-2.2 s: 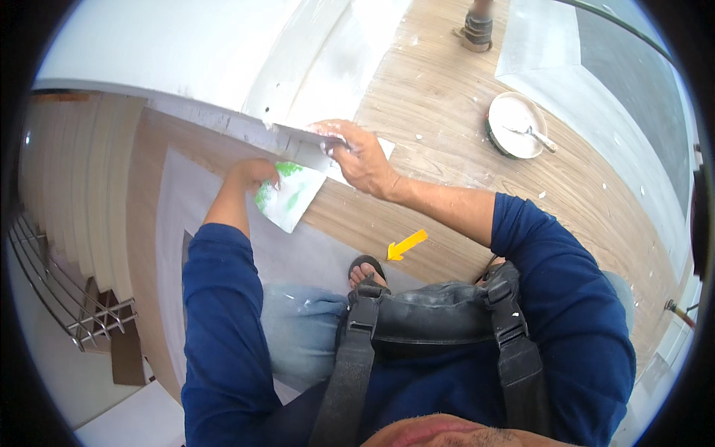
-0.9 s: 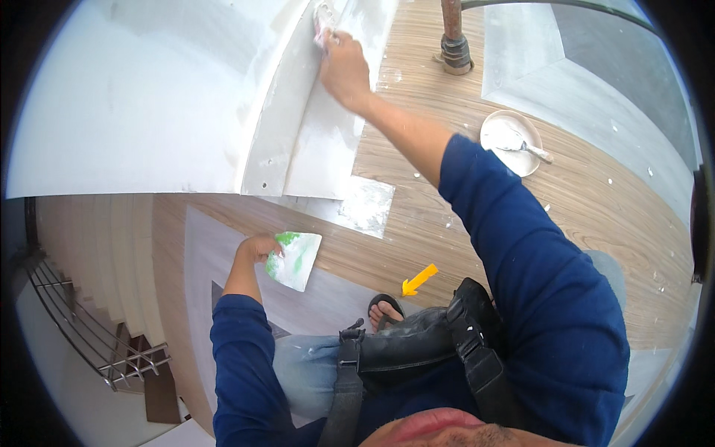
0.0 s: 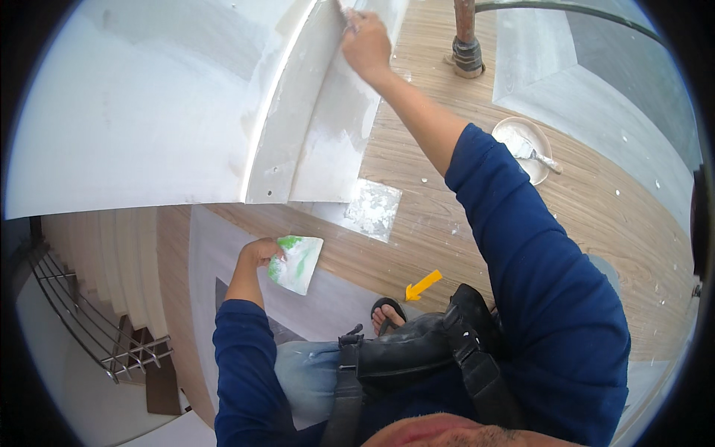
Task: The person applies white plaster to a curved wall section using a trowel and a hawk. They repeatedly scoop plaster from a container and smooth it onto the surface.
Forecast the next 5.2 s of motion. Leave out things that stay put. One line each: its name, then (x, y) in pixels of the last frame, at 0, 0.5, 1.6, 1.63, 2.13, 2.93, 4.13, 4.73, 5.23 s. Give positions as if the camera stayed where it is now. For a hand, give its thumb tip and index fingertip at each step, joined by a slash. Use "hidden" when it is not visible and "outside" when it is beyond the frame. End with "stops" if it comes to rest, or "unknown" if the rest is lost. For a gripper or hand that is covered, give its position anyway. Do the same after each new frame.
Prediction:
red and white plaster scraper (trowel): (346, 13) (328, 15) (323, 59) (325, 56) (333, 65) (342, 42) (322, 56) (295, 117) (319, 59)
right hand: (348, 38)/(346, 21) (341, 41)/(336, 20) (347, 76)/(337, 58) (351, 73)/(341, 55) (350, 86)/(344, 64) (350, 77)/(350, 55) (342, 82)/(331, 62) (324, 140)/(306, 116) (336, 84)/(319, 59)

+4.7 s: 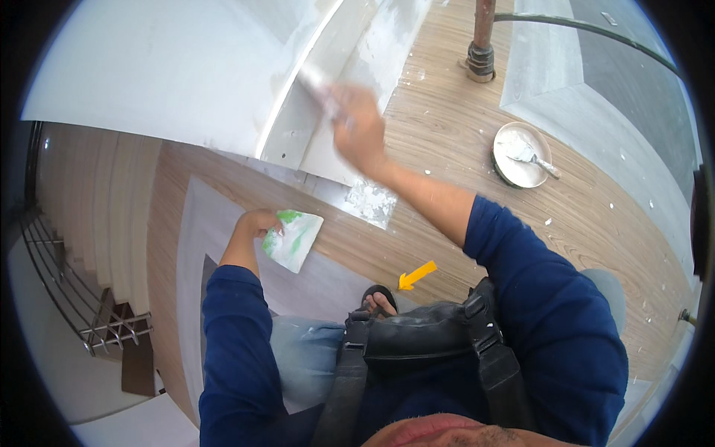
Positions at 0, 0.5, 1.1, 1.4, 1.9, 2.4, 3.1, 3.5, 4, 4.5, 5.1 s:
green and white plastering plate (hawk): (293, 239) (294, 238) (296, 240) (305, 231) (304, 226) (310, 221) (306, 246) (305, 245) (308, 242) (309, 243) (302, 245)
red and white plaster scraper (trowel): (317, 88) (349, 38) (385, 2) outside outside (359, 131) (333, 138) (330, 166) (328, 167) (426, 115) (528, 163)
left hand: (281, 233)/(286, 228) (282, 232)/(285, 228) (282, 232)/(283, 229) (289, 225)/(288, 219) (289, 221)/(290, 217) (294, 216)/(295, 212) (292, 238)/(296, 233) (295, 237)/(300, 234) (297, 234)/(300, 232) (297, 228)/(299, 226) (291, 234)/(297, 232)
right hand: (342, 115)/(329, 89) (361, 64)/(349, 38) (396, 14)/outside outside outside (383, 141)/(373, 124) (348, 157)/(333, 140) (352, 177)/(331, 159) (346, 187)/(325, 170) (446, 120)/(436, 116) (524, 150)/(526, 150)

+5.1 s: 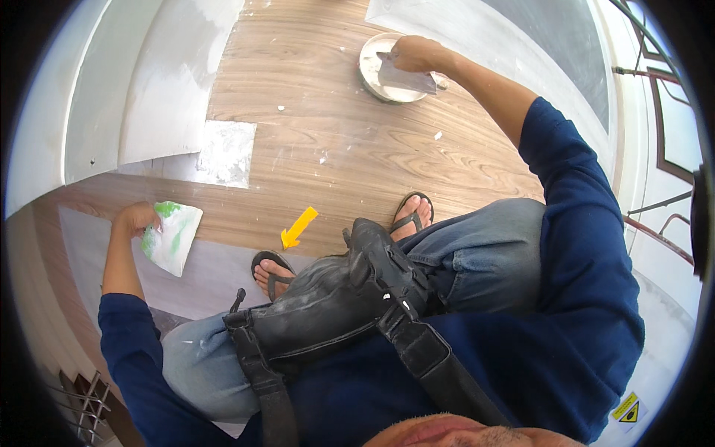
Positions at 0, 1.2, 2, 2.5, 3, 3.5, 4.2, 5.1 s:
green and white plastering plate (hawk): (172, 236) (186, 217) (183, 218) (183, 214) (187, 209) (182, 218) (183, 209) (182, 213)
red and white plaster scraper (trowel): (406, 76) (156, 131) (163, 140) (170, 120) (165, 136) (149, 114) (133, 124) (146, 98)
left hand: (156, 229)/(163, 224) (169, 212)/(175, 206) (167, 213)/(174, 208) (166, 209)/(173, 203) (171, 204)/(174, 199) (165, 212)/(169, 206) (167, 204)/(169, 198) (163, 207)/(167, 201)
right hand: (399, 62)/(403, 62) (201, 126)/(152, 142) (191, 150)/(154, 151) (192, 131)/(159, 123) (181, 145)/(145, 136) (169, 134)/(136, 129) (169, 125)/(128, 132) (175, 111)/(135, 113)

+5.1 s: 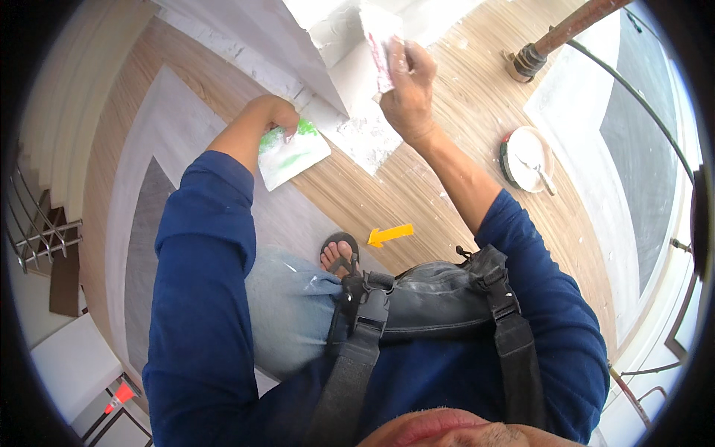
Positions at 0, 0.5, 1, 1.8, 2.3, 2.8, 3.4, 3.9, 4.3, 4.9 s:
green and white plastering plate (hawk): (293, 154) (296, 153) (295, 154) (295, 153) (289, 157) (293, 155) (299, 150) (308, 145) (303, 147) (302, 148)
red and white plaster scraper (trowel): (381, 47) (357, 63) (404, 75) (355, 76) (387, 73) (358, 87) (383, 101) (365, 124) (324, 63) (392, 58)
left hand: (281, 137)/(284, 136) (284, 138)/(288, 137) (284, 140)/(288, 139) (284, 140)/(285, 139) (281, 143)/(283, 142) (285, 141)/(286, 139) (288, 136)/(289, 135) (297, 132)/(295, 130) (290, 134)/(288, 131) (291, 134)/(292, 132)
right hand: (387, 76)/(372, 50) (385, 89)/(348, 77) (407, 88)/(402, 61) (376, 92)/(354, 75) (403, 89)/(394, 63) (387, 102)/(362, 80) (404, 122)/(371, 101) (398, 136)/(377, 106) (366, 90)/(341, 57) (418, 81)/(389, 64)

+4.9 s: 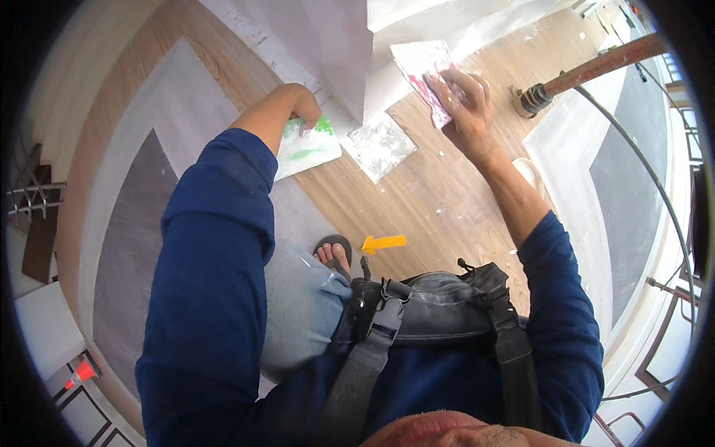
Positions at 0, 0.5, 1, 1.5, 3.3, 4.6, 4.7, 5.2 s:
red and white plaster scraper (trowel): (425, 76) (414, 95) (397, 92) (390, 83) (394, 80) (401, 73) (384, 69) (381, 54)
right hand: (441, 102)/(424, 82) (427, 117)/(415, 97) (416, 114)/(402, 91) (408, 105)/(393, 86) (408, 110)/(400, 86) (411, 98)/(409, 72) (401, 99)/(393, 73) (411, 88)/(404, 56)

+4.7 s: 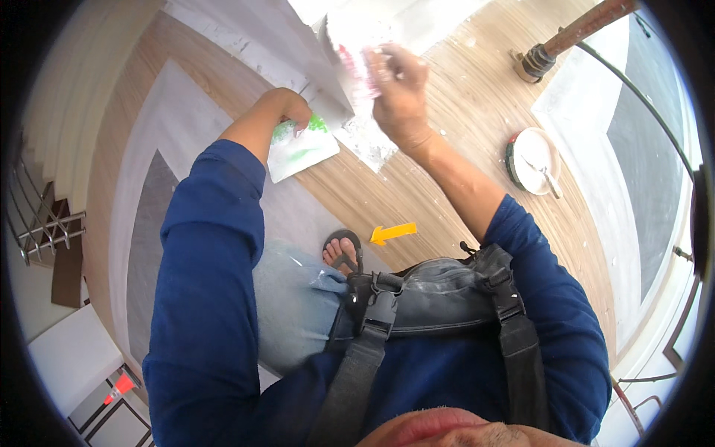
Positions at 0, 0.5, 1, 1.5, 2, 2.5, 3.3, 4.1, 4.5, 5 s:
green and white plastering plate (hawk): (303, 148) (303, 148) (298, 152) (271, 159) (403, 189) (418, 193) (429, 209) (416, 202) (426, 206) (423, 203)
red and white plaster scraper (trowel): (352, 56) (345, 41) (397, 34) outside outside outside outside outside outside outside
left hand: (291, 132)/(294, 131) (293, 133)/(295, 135) (291, 140)/(292, 140) (265, 149)/(262, 141) (359, 179)/(351, 175) (378, 180)/(370, 177) (381, 192)/(381, 191) (377, 192)/(372, 186) (385, 188)/(382, 188) (390, 192)/(385, 187)
right hand: (379, 83)/(360, 58) (386, 69)/(367, 38) (428, 62)/(428, 33) outside outside outside (440, 26)/outside outside (450, 20)/(449, 2) (444, 5)/outside

